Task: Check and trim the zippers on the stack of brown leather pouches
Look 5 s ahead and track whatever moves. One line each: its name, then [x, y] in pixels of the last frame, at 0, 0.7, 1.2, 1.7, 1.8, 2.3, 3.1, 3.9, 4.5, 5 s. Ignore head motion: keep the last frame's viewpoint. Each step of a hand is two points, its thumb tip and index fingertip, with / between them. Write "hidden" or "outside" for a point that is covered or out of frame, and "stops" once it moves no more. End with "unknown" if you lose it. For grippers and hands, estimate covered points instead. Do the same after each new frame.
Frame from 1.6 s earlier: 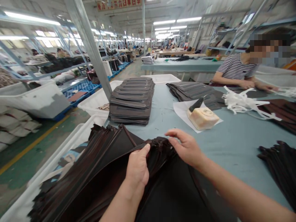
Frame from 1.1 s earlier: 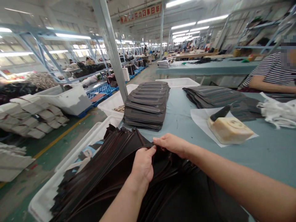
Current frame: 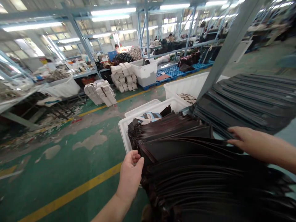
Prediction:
dark brown leather zipper pouch: [187, 150] [190, 162] [192, 153] [193, 154] [194, 153] [195, 152] [195, 159] [195, 163] stops
left hand: [142, 157]/[139, 153] [135, 172]/[136, 168] [144, 172]/[144, 164] [147, 167]/[152, 166] [149, 164]/[152, 168] [146, 161]/[152, 168] [151, 173]/[155, 169] [136, 164]/[136, 158] [142, 166]/[145, 164] [144, 163]/[146, 167]
right hand: [223, 138]/[218, 132] [153, 151]/[152, 152] [155, 170]/[157, 174] [157, 170]/[157, 176] [158, 172]/[156, 176] [160, 178]/[154, 176] [156, 174]/[154, 171] [150, 153]/[151, 150] [145, 162]/[147, 167] [149, 172]/[146, 172]

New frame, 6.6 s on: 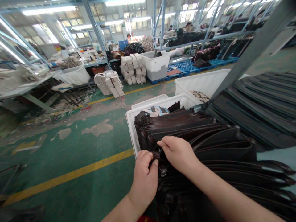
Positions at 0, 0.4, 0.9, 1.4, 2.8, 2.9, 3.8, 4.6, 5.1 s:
dark brown leather zipper pouch: [203, 146] [206, 159] hidden hidden hidden hidden hidden hidden hidden
dark brown leather zipper pouch: hidden hidden [196, 137] [198, 136] [204, 138] [204, 138] [202, 139] hidden hidden
left hand: [155, 159]/[158, 160] [154, 162]/[157, 170] [157, 155]/[153, 150] [159, 155]/[154, 149] unknown
right hand: [161, 142]/[165, 149] [171, 153]/[173, 155] [162, 146]/[159, 134] [162, 147]/[163, 148] [163, 152]/[165, 153] [163, 153]/[165, 154] [158, 142]/[163, 148] [159, 146]/[161, 147] [159, 143]/[157, 145]

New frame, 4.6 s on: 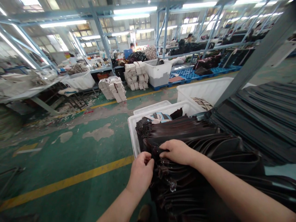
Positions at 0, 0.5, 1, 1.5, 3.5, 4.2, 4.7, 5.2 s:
dark brown leather zipper pouch: [192, 141] [193, 142] [197, 143] [198, 142] hidden hidden hidden hidden
left hand: [153, 160]/[153, 156] [156, 160]/[157, 160] [163, 149]/[162, 158] [160, 144]/[161, 153] unknown

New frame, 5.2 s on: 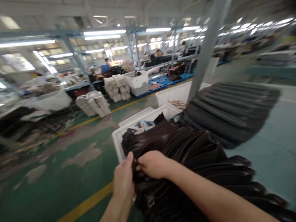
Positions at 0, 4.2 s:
right hand: [136, 171]/[139, 172] [130, 169]/[135, 164]

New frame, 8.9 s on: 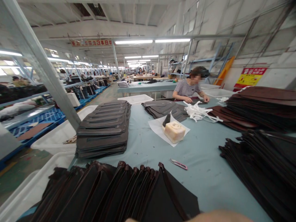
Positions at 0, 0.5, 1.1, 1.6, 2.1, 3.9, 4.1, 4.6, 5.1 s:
dark brown leather zipper pouch: [95, 191] [95, 191] [95, 191] [95, 191] [95, 191] [95, 191] outside outside outside

